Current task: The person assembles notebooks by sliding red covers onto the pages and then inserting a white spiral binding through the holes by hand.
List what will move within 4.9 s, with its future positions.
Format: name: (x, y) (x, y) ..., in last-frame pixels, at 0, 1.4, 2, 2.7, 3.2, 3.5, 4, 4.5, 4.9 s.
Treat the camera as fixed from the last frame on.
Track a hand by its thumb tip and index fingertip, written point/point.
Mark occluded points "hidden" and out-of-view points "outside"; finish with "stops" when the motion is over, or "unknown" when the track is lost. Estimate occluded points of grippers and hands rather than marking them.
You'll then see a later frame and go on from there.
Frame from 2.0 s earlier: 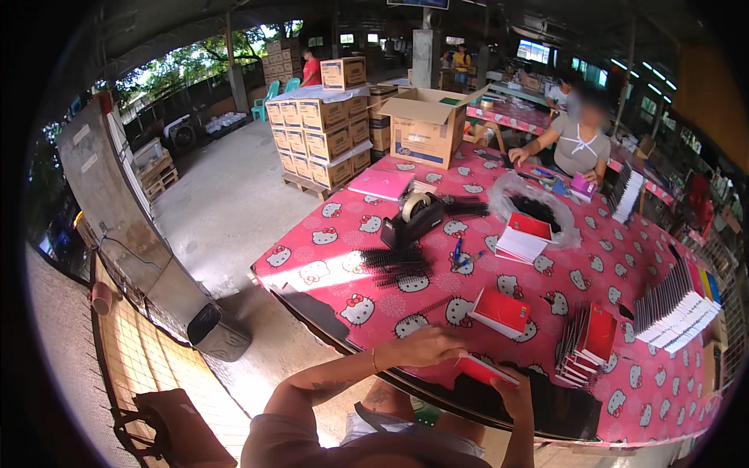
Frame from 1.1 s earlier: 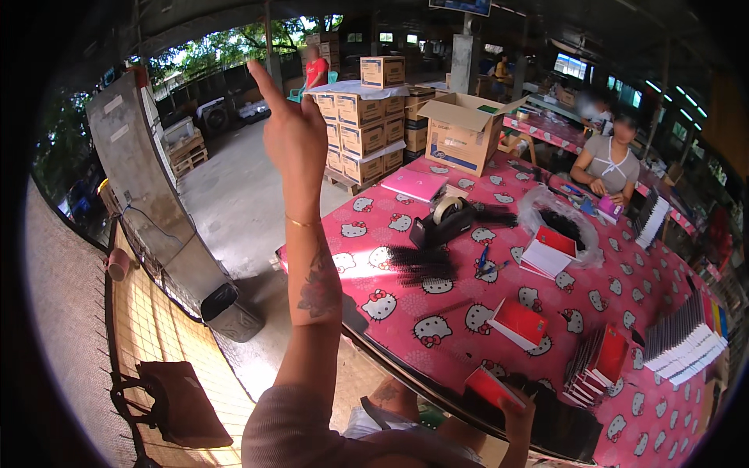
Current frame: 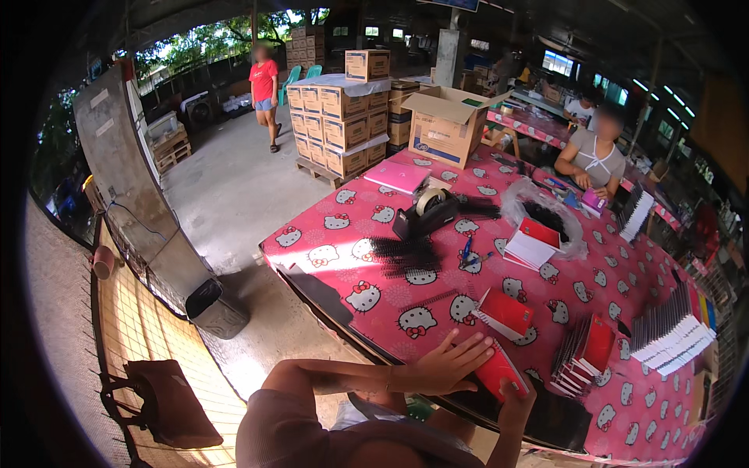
red notebook: (500, 372) (484, 374) (471, 372) (488, 381) (623, 322) (594, 345) (589, 339) (578, 367) (551, 410)
stack of red spiral notebooks: (583, 355) (583, 355) (583, 355) (583, 355) (583, 355) (583, 364) (578, 361) (570, 380) (577, 416)
left hand: (477, 388)/(493, 351) (492, 393)/(505, 351) (475, 407)/(491, 375) (488, 381)/(491, 376) (593, 332)/(609, 327) (581, 336)/(591, 321) (588, 325)/(589, 332) (577, 347)/(581, 358) (591, 362)/(596, 379)
right hand: (503, 380)/(507, 371) (476, 377)/(478, 367) (471, 378)/(474, 368) (496, 385)/(501, 383) (642, 361)/(638, 352) (616, 345)/(591, 352) (613, 342)/(587, 343) (591, 378)/(596, 380) (547, 427)/(603, 446)

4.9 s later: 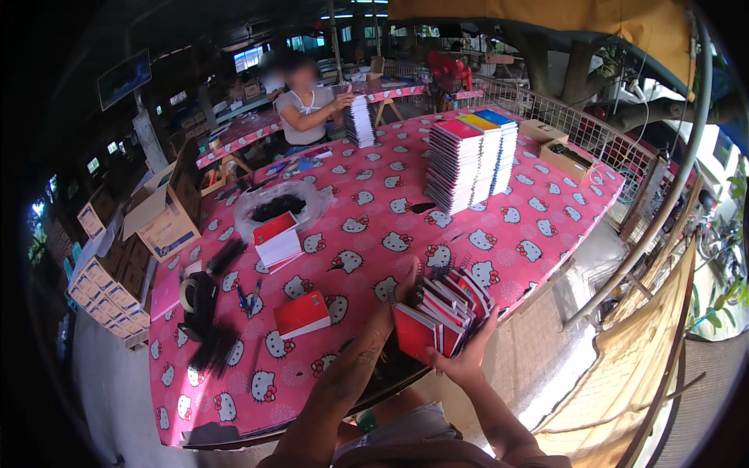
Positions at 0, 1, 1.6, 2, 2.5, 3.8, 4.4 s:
red notebook: (415, 335) (406, 347) (413, 339) (418, 333) (425, 325) (411, 251) (411, 251)
stack of red spiral notebooks: (442, 314) (435, 326) (458, 317) (444, 325) (433, 309) (413, 266) (413, 266)
red notebook: (302, 314) (302, 314) (302, 314) (302, 314) (302, 314) (302, 314) (333, 354)
left hand: (403, 270)/(429, 271) (423, 264)/(446, 268) (471, 359)/(472, 303) (455, 306)/(458, 258) (388, 261)/(416, 262) (375, 291)/(361, 274) (267, 348)/(258, 340)
right hand: (429, 348)/(497, 304) (407, 364)/(478, 326) (416, 355)/(481, 321) (415, 363)/(482, 325) (438, 325)/(470, 272) (457, 215)/(455, 220) (340, 355)/(339, 334)

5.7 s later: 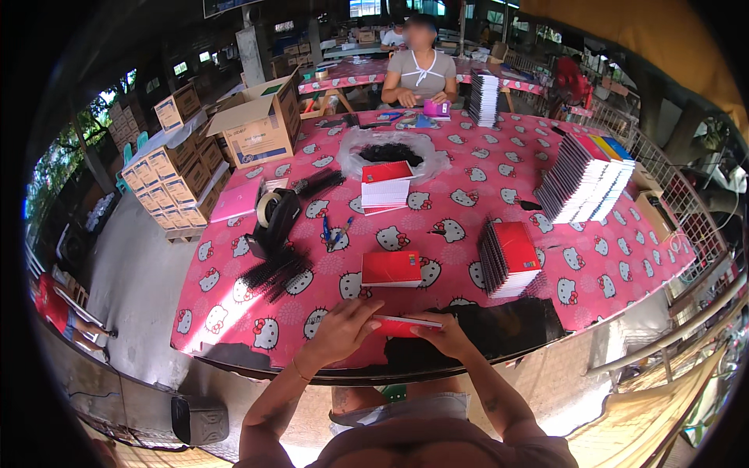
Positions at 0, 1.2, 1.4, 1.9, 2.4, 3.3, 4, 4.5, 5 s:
red notebook: (405, 326) (397, 329) (393, 331) (392, 331) (403, 335) (404, 341) (516, 241) stops
red notebook: (391, 267) (391, 267) (391, 267) (391, 267) (391, 267) (391, 267) (392, 265) (424, 323) (403, 324)
thin spiral binding coil: (377, 312) (391, 319) (380, 322) (377, 324) hidden hidden hidden hidden hidden
left hand: (380, 324)/(376, 314) (414, 377)/(403, 339) (415, 367)/(403, 330) (419, 365)/(406, 327) (405, 333)/(404, 319) (402, 341)/(403, 328) (386, 288)/(392, 276) (407, 316)/(413, 305) (305, 271)/(301, 260)
right hand: (413, 330)/(407, 316) (404, 334)/(396, 322) (405, 336)/(397, 323) (399, 343)/(394, 330) (405, 340)/(402, 324) (414, 330)/(417, 320) (526, 243)/(530, 224) (420, 328)/(427, 301) (408, 330)/(407, 316)

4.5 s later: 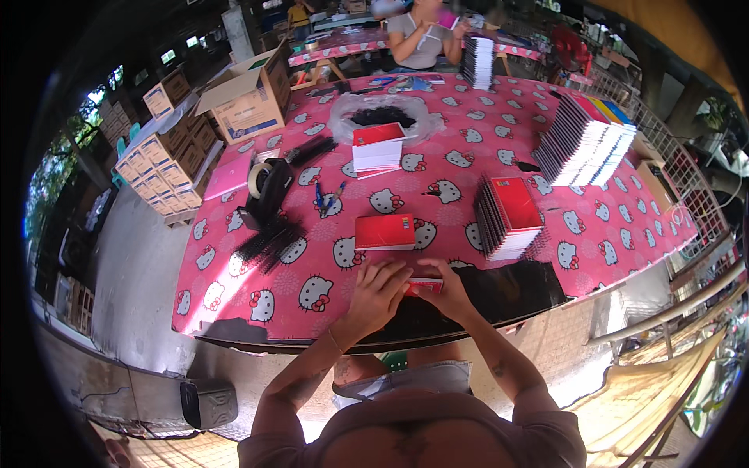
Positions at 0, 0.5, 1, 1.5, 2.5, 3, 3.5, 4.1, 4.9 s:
red notebook: (418, 287) (397, 289) (395, 291) (397, 291) (393, 291) (396, 300) stops
thin spiral binding coil: hidden (284, 231) (337, 289) (338, 282) (356, 270) (360, 281) (365, 293) stops
left hand: (399, 280)/(405, 268) (295, 240)/(290, 229) (348, 291)/(346, 280) (353, 291)/(350, 279) (380, 298)/(367, 267) (397, 315)/(372, 273) (404, 332)/(385, 289) (411, 327)/(390, 285) (399, 300)/(400, 288)
right hand: (414, 292)/(420, 264) (402, 294)/(400, 280) (402, 297)/(395, 284) (402, 296)/(397, 282) (401, 296)/(398, 282) (397, 303)/(393, 287) (391, 307)/(385, 292) (393, 307)/(388, 295) (415, 298)/(410, 288)

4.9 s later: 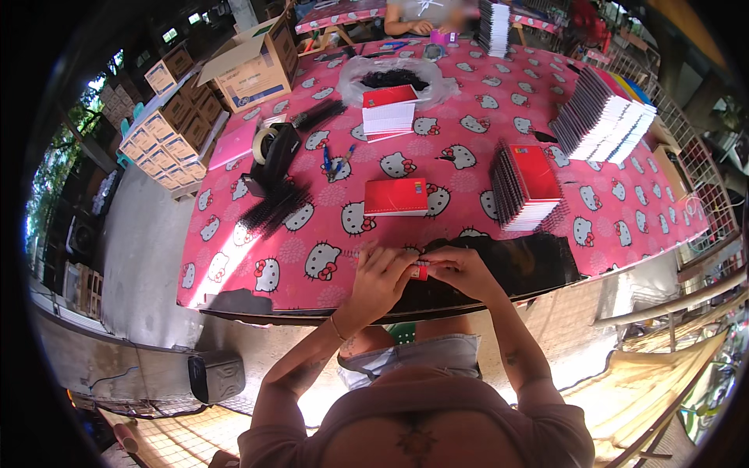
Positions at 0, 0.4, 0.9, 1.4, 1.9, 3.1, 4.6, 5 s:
red notebook: (412, 270) (413, 275) (429, 261) (536, 171) stops
red notebook: (396, 195) (396, 195) (396, 195) (396, 195) (400, 193) (396, 261) (412, 263) (409, 265)
left hand: (412, 269)/(414, 256) (414, 275)/(414, 261) (419, 257)/(429, 242) (515, 186)/(526, 181) (406, 211)/(411, 196) (325, 240)/(327, 230) (362, 259)/(361, 248) (374, 264)/(371, 253)
right hand: (429, 267)/(424, 256) (429, 271)/(426, 266) (451, 251)/(459, 236) (538, 200)/(554, 176) (560, 235)/(576, 217) (406, 269)/(403, 252) (419, 269)/(414, 255) (419, 271)/(414, 259)

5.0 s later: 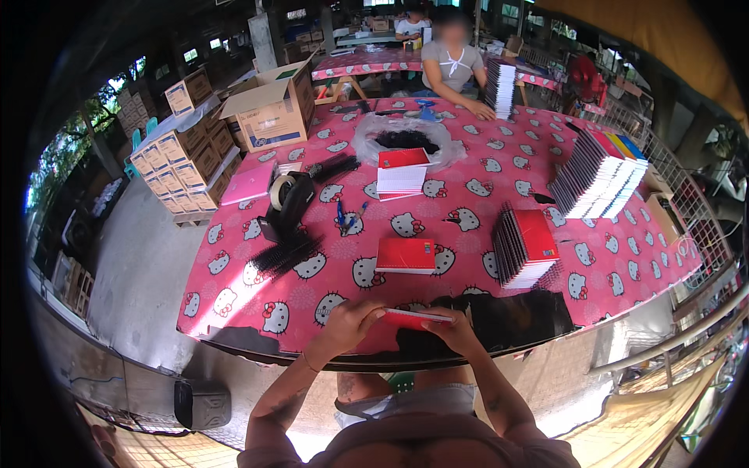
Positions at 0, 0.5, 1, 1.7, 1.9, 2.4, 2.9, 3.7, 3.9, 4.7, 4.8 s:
thin spiral binding coil: (365, 305) (375, 287) (386, 291) (387, 308) (394, 313) (397, 317) (400, 305) (401, 298) (391, 310) hidden hidden
left hand: (383, 317)/(381, 307) (406, 332)/(387, 296) (419, 335)/(398, 293) (420, 327)/(395, 284) (413, 333)/(401, 302) (417, 337)/(404, 306) (419, 332)/(401, 289) (434, 345)/(421, 300) (426, 353)/(415, 309) (417, 317)/(416, 305) (415, 318)/(415, 307)
right hand: (423, 325)/(419, 314) (421, 322)/(418, 308) (425, 319)/(423, 305) (413, 327)/(408, 314) (417, 329)/(413, 317) (413, 332)/(410, 320) (414, 319)/(411, 308) (415, 316)/(412, 304) (410, 324)/(405, 312) (408, 324)/(409, 312) (418, 322)/(418, 308)

